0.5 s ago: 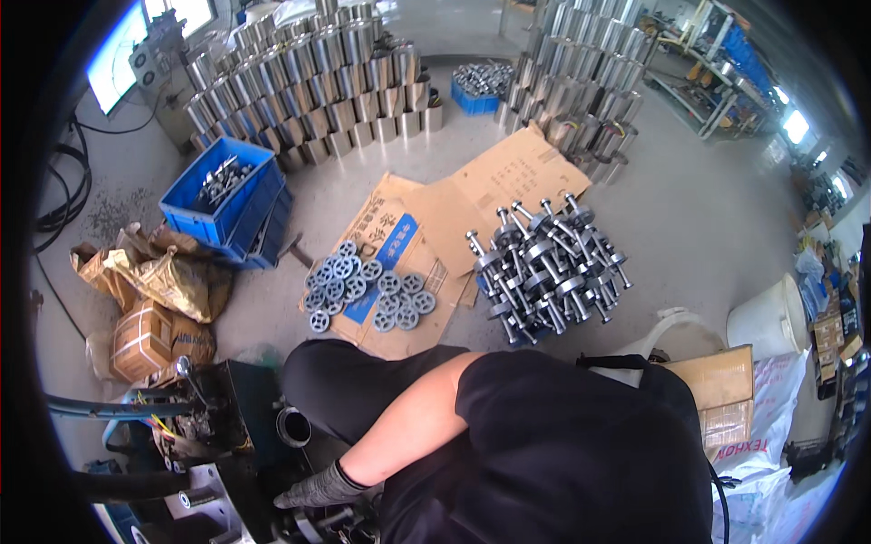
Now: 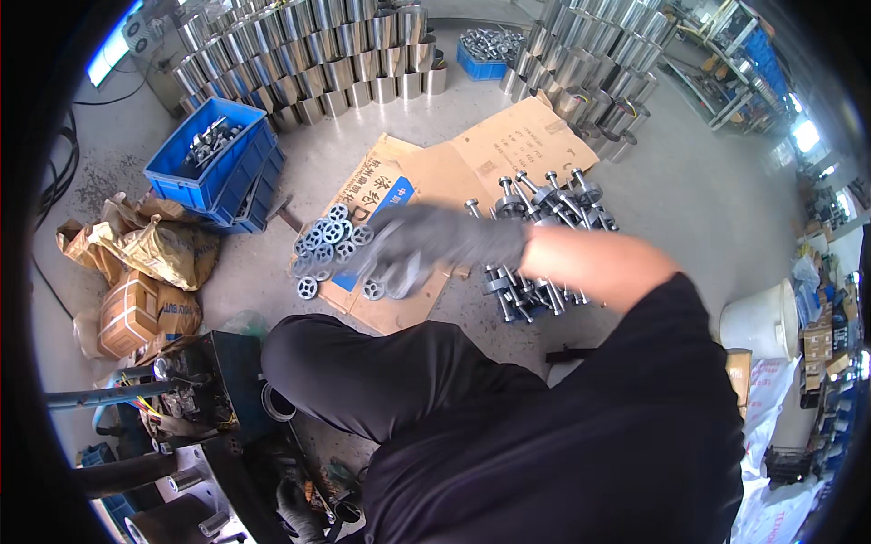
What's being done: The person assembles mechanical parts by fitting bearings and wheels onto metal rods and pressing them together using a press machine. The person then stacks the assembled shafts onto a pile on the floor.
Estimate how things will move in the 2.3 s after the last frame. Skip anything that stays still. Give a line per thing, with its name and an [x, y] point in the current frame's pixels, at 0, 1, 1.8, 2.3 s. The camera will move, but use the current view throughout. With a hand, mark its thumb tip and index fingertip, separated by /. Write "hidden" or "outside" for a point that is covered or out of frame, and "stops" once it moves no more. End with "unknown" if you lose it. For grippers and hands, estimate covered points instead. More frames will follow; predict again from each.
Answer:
assembled metal shaft with wheel: [351, 262] [579, 193] [573, 184] hidden
left hand: [292, 485]/[282, 477] [314, 478]/[309, 467] [314, 468]/[303, 458] outside
right hand: [396, 254]/[380, 241] [581, 186]/[592, 180] [570, 191]/[582, 196] [251, 323]/[242, 301]

